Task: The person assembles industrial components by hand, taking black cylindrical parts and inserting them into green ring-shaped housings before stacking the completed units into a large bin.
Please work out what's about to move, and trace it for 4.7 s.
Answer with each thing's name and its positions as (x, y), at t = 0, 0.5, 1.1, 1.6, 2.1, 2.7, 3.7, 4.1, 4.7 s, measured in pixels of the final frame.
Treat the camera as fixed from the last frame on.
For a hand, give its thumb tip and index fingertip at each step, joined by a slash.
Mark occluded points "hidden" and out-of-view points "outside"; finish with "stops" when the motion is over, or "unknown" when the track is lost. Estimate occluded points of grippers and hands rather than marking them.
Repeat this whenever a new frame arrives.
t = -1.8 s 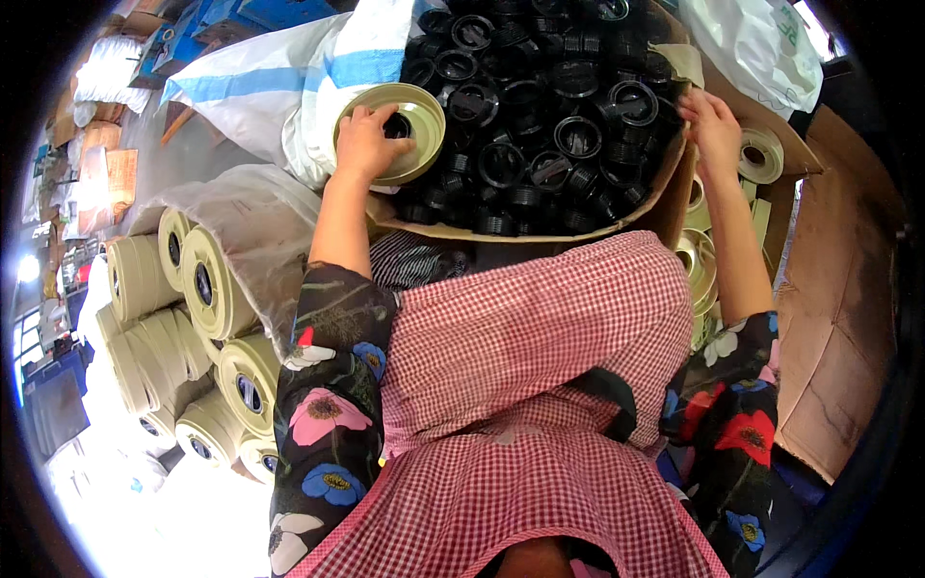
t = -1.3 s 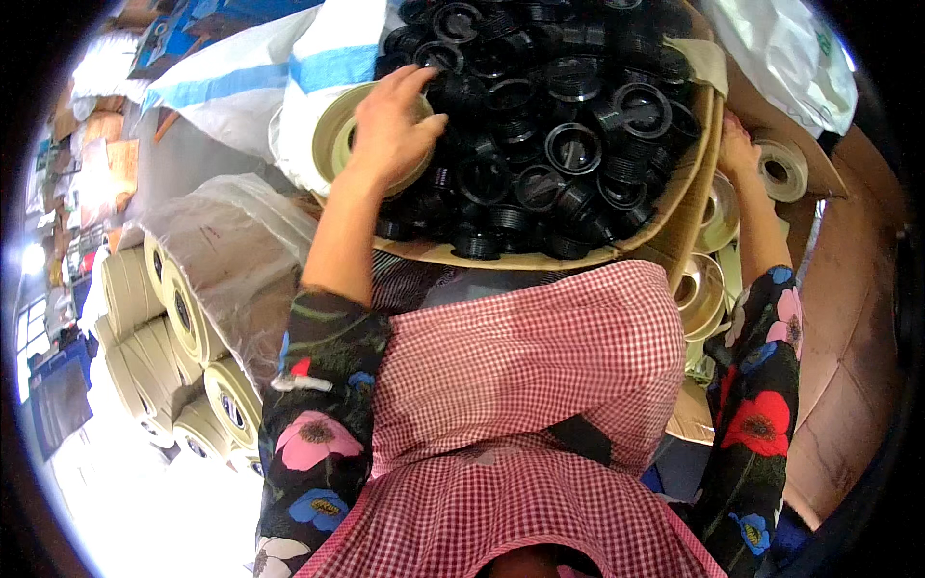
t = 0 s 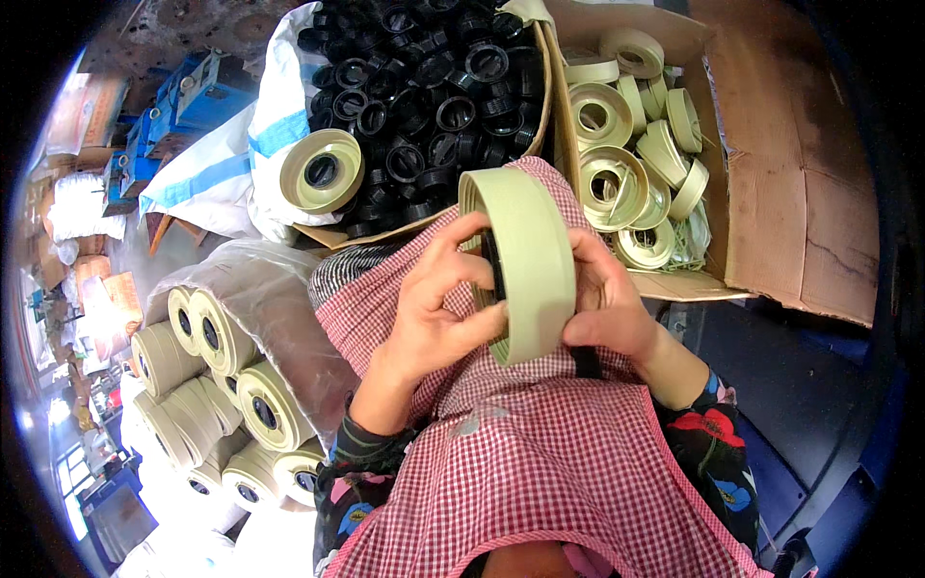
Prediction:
green ring housing: (520, 264) (474, 345) (477, 270) (481, 282) (300, 161) (304, 170) stops
green ring housing: hidden hidden hidden hidden hidden (617, 208) (525, 238) (529, 268) (448, 145)
black cylindrical insert: (491, 264) (514, 349) (450, 269) (454, 291) (307, 153) (304, 169) stops
left hand: (511, 309)/(493, 277) (501, 315)/(501, 254) (504, 261)/(474, 194) (505, 283)/(511, 207) (328, 158)/(312, 131) (418, 151)/(393, 164) (530, 252)/(521, 199) (523, 240)/(543, 240) (433, 140)/(435, 122)
right hand: (572, 338)/(541, 241) (555, 384)/(545, 337) (529, 226)/(509, 211) (532, 220)/(501, 254) (644, 151)/(656, 154) (627, 214)/(646, 200) (562, 338)/(564, 226) (568, 355)/(557, 258) (585, 159)/(565, 147)

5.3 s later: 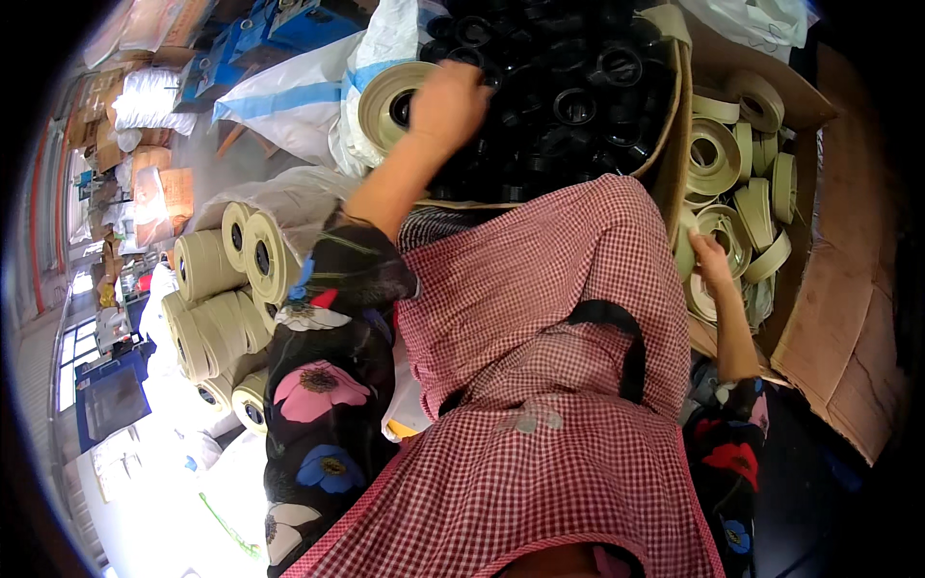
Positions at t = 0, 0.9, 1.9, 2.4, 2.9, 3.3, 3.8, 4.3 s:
green ring housing: (687, 246) (645, 233) (613, 283) (620, 287) (620, 309) (621, 259) (427, 72) (406, 104)
black cylindrical insert: hidden (616, 193) hidden hidden (609, 296) (608, 247) (417, 57) (407, 103)
left hand: (481, 100)/(463, 80) (588, 192)/(593, 171) (618, 295)/(631, 251) (614, 299)/(621, 265) (614, 342)/(622, 270) (619, 287)/(614, 216) (443, 66)/(410, 52) (539, 103)/(523, 82)
right hand: (697, 228)/(688, 240) (703, 290)/(670, 226) (618, 380)/(655, 286) (654, 258)/(623, 273) (633, 284)/(598, 315) (654, 244)/(613, 257) (708, 133)/(711, 132) (727, 160)/(736, 172)

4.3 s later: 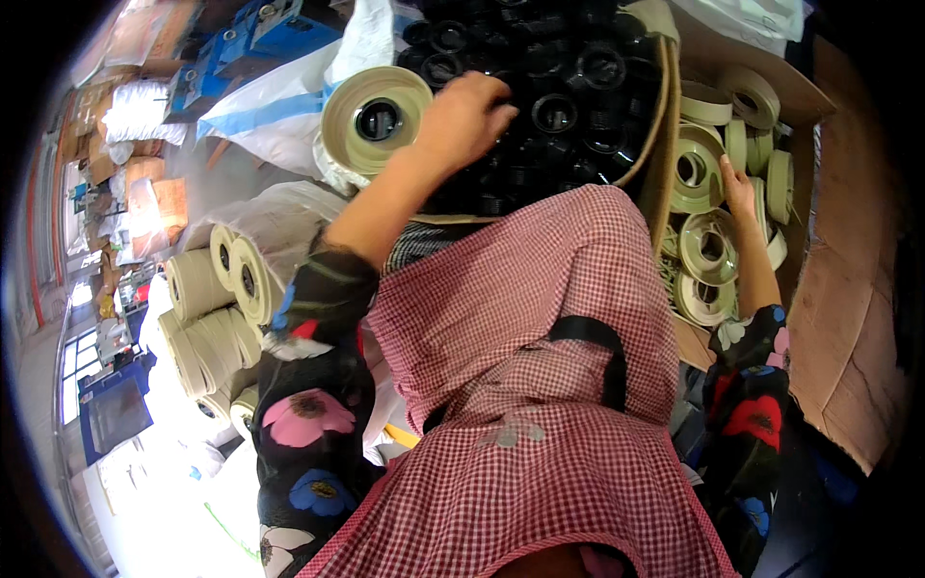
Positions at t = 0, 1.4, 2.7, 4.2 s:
green ring housing: (695, 169) (520, 308) (434, 352) (393, 202)
left hand: (515, 114)/(498, 91) (559, 242)/(588, 226) (466, 287)/(518, 293) (423, 215)/(421, 121)
right hand: (720, 160)/(729, 170) (581, 369)/(584, 289) (532, 402)/(494, 384) (463, 123)/(430, 143)

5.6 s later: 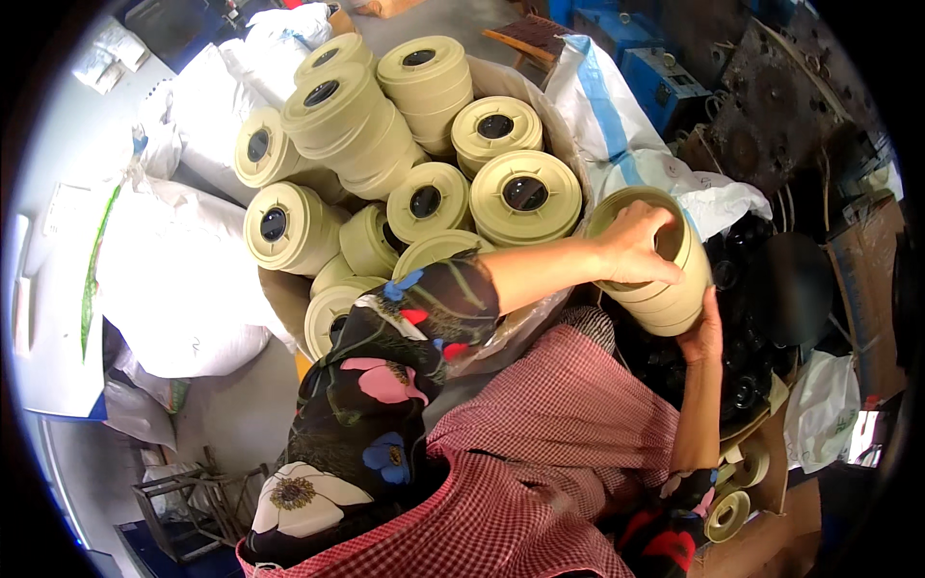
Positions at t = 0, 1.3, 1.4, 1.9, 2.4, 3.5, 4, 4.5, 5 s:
green ring housing: hidden (461, 61) (451, 65) (506, 79) stops
green ring housing: (639, 243) (498, 143) (487, 145) hidden hidden hidden hidden hidden hidden
green ring housing: hidden hidden hidden hidden (649, 497) (693, 515) (678, 515) (659, 509) (671, 500)
black cylindrical insert: hidden (464, 50) (455, 53) (495, 64) stops
black cylindrical insert: hidden hidden hidden hidden hidden (699, 463) (687, 508) (682, 497) (677, 487)
left hand: (678, 274)/(668, 218) (478, 148)/(460, 125) (473, 146)/(454, 122) (566, 212)/(560, 167) (647, 365)/(656, 337) (677, 466)/(678, 462) (658, 516)/(692, 485) (657, 507)/(661, 490) (662, 501)/(677, 473)
right hand: (712, 285)/(689, 273) (501, 103)/(482, 58) (501, 103)/(494, 55) (728, 440)/(736, 436) (656, 507)/(668, 511) (674, 512)/(687, 519) (661, 564)/(679, 516) (636, 537)/(677, 509) (681, 514)/(683, 491)

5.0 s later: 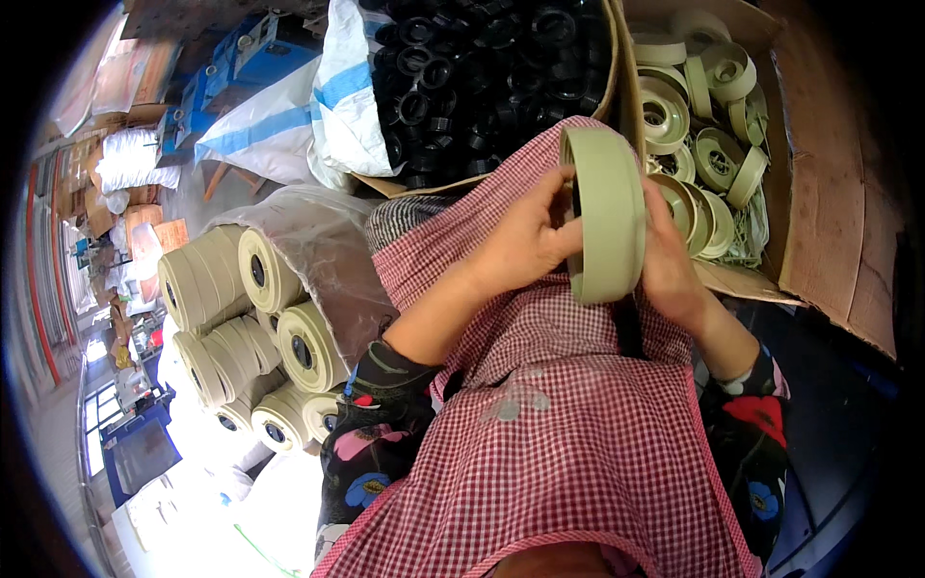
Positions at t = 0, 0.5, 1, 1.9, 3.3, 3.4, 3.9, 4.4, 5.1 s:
green ring housing: (603, 214) (427, 115) (432, 139) stops
green ring housing: (747, 176) (746, 176) (739, 175) (720, 151) (546, 218) (572, 208) (563, 184) (553, 188) (407, 128)
black cylindrical insert: (574, 202) (419, 112) (427, 140) (427, 140) (427, 140) (427, 140) (427, 140) (427, 140) hidden
black cylindrical insert: hidden hidden hidden hidden hidden hidden (531, 169) (457, 140) (394, 122)
left hand: (600, 225)/(590, 174) (436, 120)/(409, 96) (493, 127)/(513, 102) (512, 148)/(521, 140) (546, 209)/(564, 185) (561, 199)/(565, 175) (560, 187)/(551, 153) (556, 194)/(539, 155) (414, 118)/(390, 117)
right hand: (644, 202)/(623, 175) (753, 144)/(768, 150) (734, 167)/(740, 178) (719, 146)/(724, 149) (590, 300)/(591, 226) (593, 278)/(598, 181) (582, 178)/(580, 136) (582, 169)/(561, 183) (683, 170)/(692, 182)

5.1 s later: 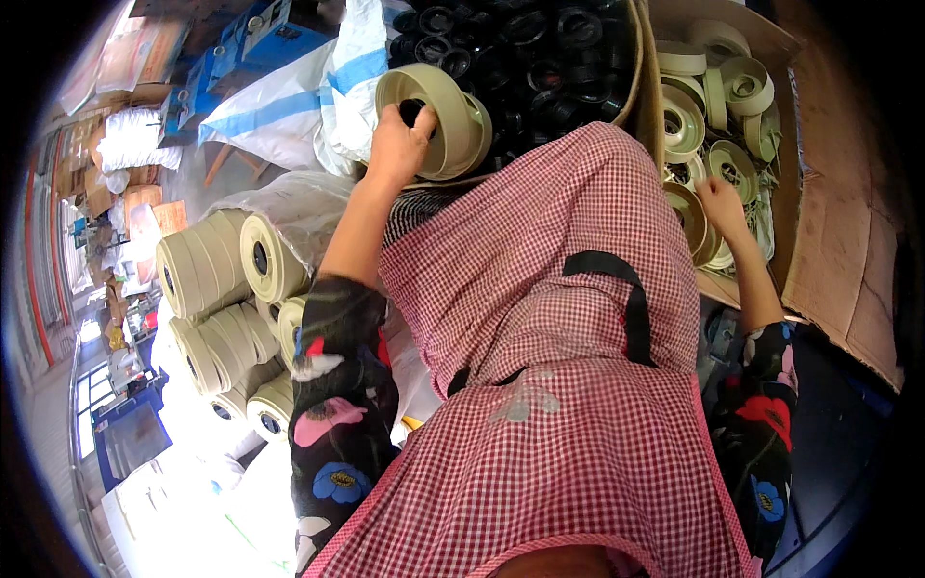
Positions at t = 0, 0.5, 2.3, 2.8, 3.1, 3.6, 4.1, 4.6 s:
green ring housing: (682, 220) (677, 205) (597, 195) (441, 123) (417, 133) stops
green ring housing: hidden hidden (696, 221) (696, 221) (696, 221) (744, 203) (703, 156) (605, 199)
black cylindrical insert: (412, 113) (428, 130) (428, 130) hidden hidden hidden hidden hidden
left hand: (432, 110)/(406, 107) (509, 99)/(492, 75) (587, 229)/(580, 161) (448, 137)/(418, 93) (433, 129)/(407, 98) (533, 141)/(515, 145) (613, 154)/(613, 144) (595, 233)/(578, 168)
right hand: (695, 180)/(703, 192) (675, 220)/(681, 225) (618, 190)/(591, 165) (701, 211)/(706, 212) (721, 267)/(720, 249) (751, 215)/(754, 212) (754, 165)/(733, 144) (633, 249)/(628, 171)

